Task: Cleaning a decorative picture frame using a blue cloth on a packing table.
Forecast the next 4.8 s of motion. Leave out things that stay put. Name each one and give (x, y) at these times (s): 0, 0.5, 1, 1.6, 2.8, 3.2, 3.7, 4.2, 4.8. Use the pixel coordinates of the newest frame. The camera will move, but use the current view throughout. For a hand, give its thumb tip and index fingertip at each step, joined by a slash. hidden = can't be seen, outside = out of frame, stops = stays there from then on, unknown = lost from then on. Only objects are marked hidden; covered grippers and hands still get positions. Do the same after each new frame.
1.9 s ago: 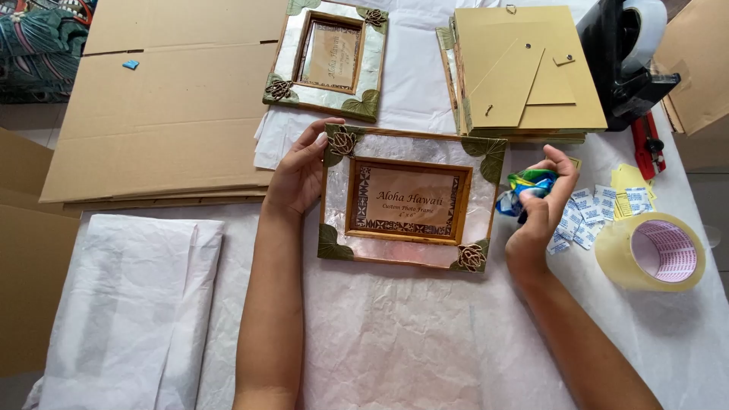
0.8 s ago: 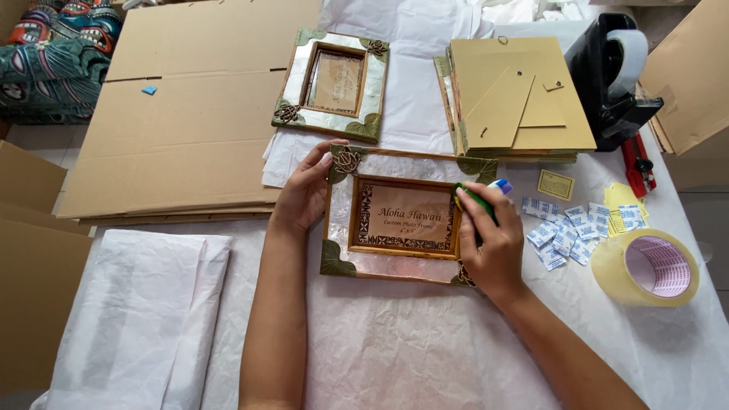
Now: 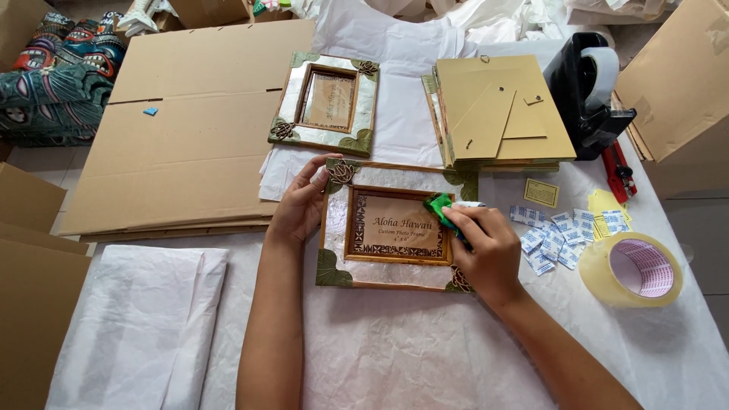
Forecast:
blue, green and white cloth: (451, 213) (430, 232) (472, 199) (485, 202) (435, 227) (473, 199) (432, 200) (407, 221) (448, 192)
left hand: (326, 173)/(334, 156) (327, 172)/(335, 155) (326, 171)/(334, 155) (326, 173)/(335, 158) (326, 172)/(335, 157) (332, 178)/(333, 156) (336, 182)/(336, 160) stops
right hand: (451, 225)/(444, 212) (429, 247)/(420, 238) (475, 207)/(473, 186) (489, 207)/(486, 198) (436, 242)/(419, 231) (482, 203)/(473, 195) (443, 230)/(423, 198) (418, 254)/(394, 232) (472, 222)/(452, 199)

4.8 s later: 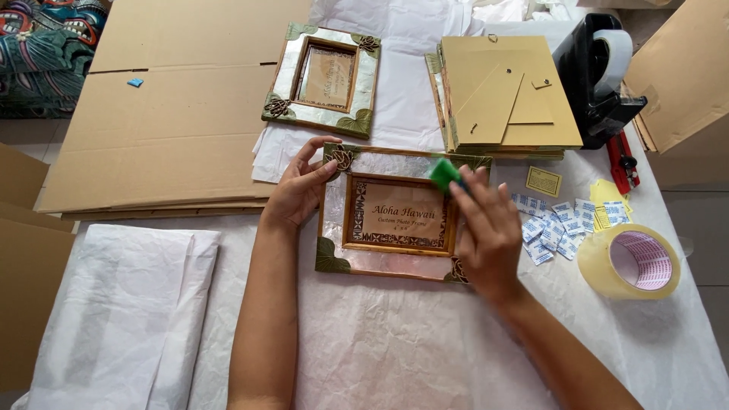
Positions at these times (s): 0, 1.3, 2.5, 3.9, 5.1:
blue, green and white cloth: (449, 179) (431, 194) (458, 187) (451, 182) (423, 215)
right hand: (472, 210)/(453, 185) (438, 227)/(423, 201) (445, 218)/(443, 182) (466, 224)/(450, 190) (453, 238)/(431, 222)

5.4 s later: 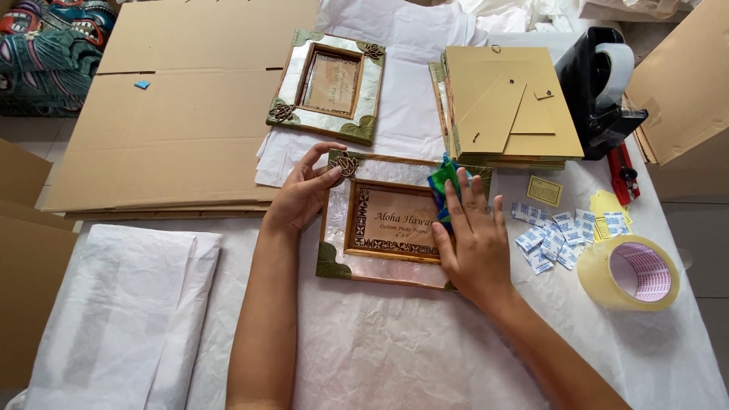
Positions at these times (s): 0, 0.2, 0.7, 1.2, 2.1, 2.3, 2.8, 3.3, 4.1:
blue, green and white cloth: (450, 187) (439, 192) (393, 233) (463, 175) (454, 187) (433, 207) (461, 188) (461, 205) (459, 210)
right hand: (435, 224)/(444, 183) (415, 241)/(423, 198) (399, 270)/(383, 252) (454, 211)/(458, 174) (459, 216)/(441, 201) (436, 230)/(417, 222) (472, 206)/(458, 190) (478, 216)/(463, 211) (469, 220)/(459, 220)

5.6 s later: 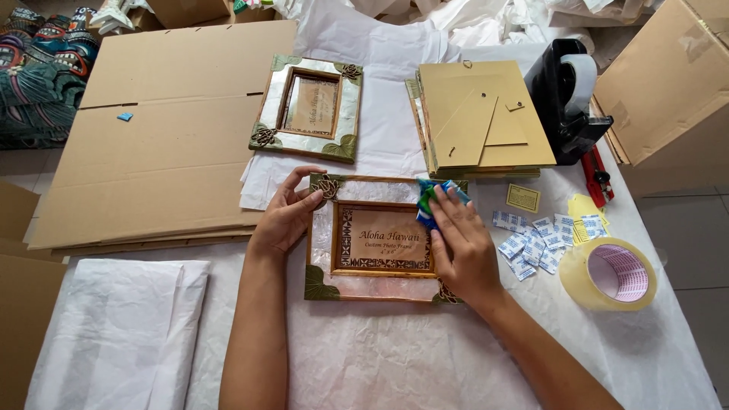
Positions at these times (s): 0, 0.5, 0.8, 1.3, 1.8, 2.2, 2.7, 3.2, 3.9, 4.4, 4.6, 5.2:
blue, green and white cloth: (437, 200) (424, 222) (403, 247) (445, 218) (474, 216) (454, 244) (460, 220) (458, 250) (462, 212) (454, 249) (460, 267) (476, 254)
right hand: (435, 230)/(426, 202) (412, 249)/(398, 234) (399, 266)/(392, 257) (455, 227)/(446, 220) (478, 219)/(469, 203) (449, 246)/(446, 236) (459, 228)/(452, 214) (459, 256)/(451, 249) (464, 223)/(456, 201) (457, 257)/(451, 249) (463, 274)/(457, 264) (483, 238)/(491, 229)

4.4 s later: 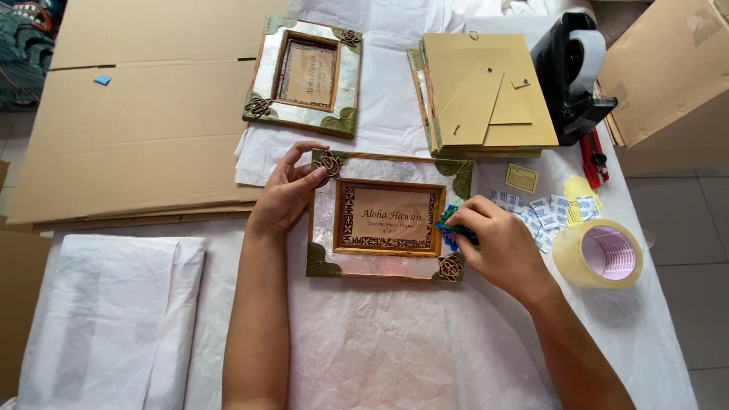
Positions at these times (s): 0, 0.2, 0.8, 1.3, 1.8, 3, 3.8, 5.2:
blue, green and white cloth: (454, 228) (459, 246) (479, 235) (443, 245) (420, 231) (382, 238) (385, 227) (414, 238)
left hand: (322, 170)/(323, 145) (323, 174)/(322, 148) (313, 173)/(314, 154) (317, 165)/(331, 149) (317, 160)/(336, 148) (315, 163)/(334, 152) (316, 162)/(335, 151) (321, 163)/(339, 155)
right hand: (457, 236)/(452, 228) (463, 253)/(457, 243) (486, 219)/(495, 210) (438, 249)/(430, 236) (423, 238)/(419, 226) (367, 257)/(361, 238) (379, 248)/(362, 232) (424, 243)/(415, 217)

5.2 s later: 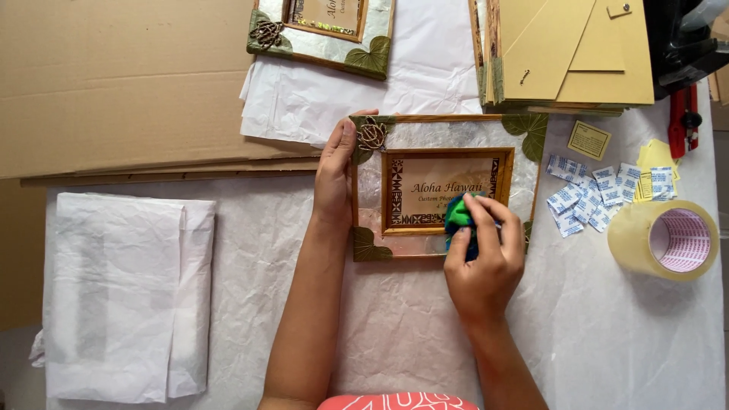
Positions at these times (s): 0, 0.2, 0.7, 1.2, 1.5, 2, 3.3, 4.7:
blue, green and white cloth: (460, 220) (435, 224) (415, 224) (400, 234) (379, 245) (376, 231) (376, 181) (391, 176)
right hand: (471, 225)/(465, 196) (438, 232)/(428, 215) (424, 233)/(416, 212) (393, 241)/(387, 227) (380, 252)/(369, 246) (367, 256)/(359, 227) (384, 218)/(367, 169) (390, 202)/(384, 163)

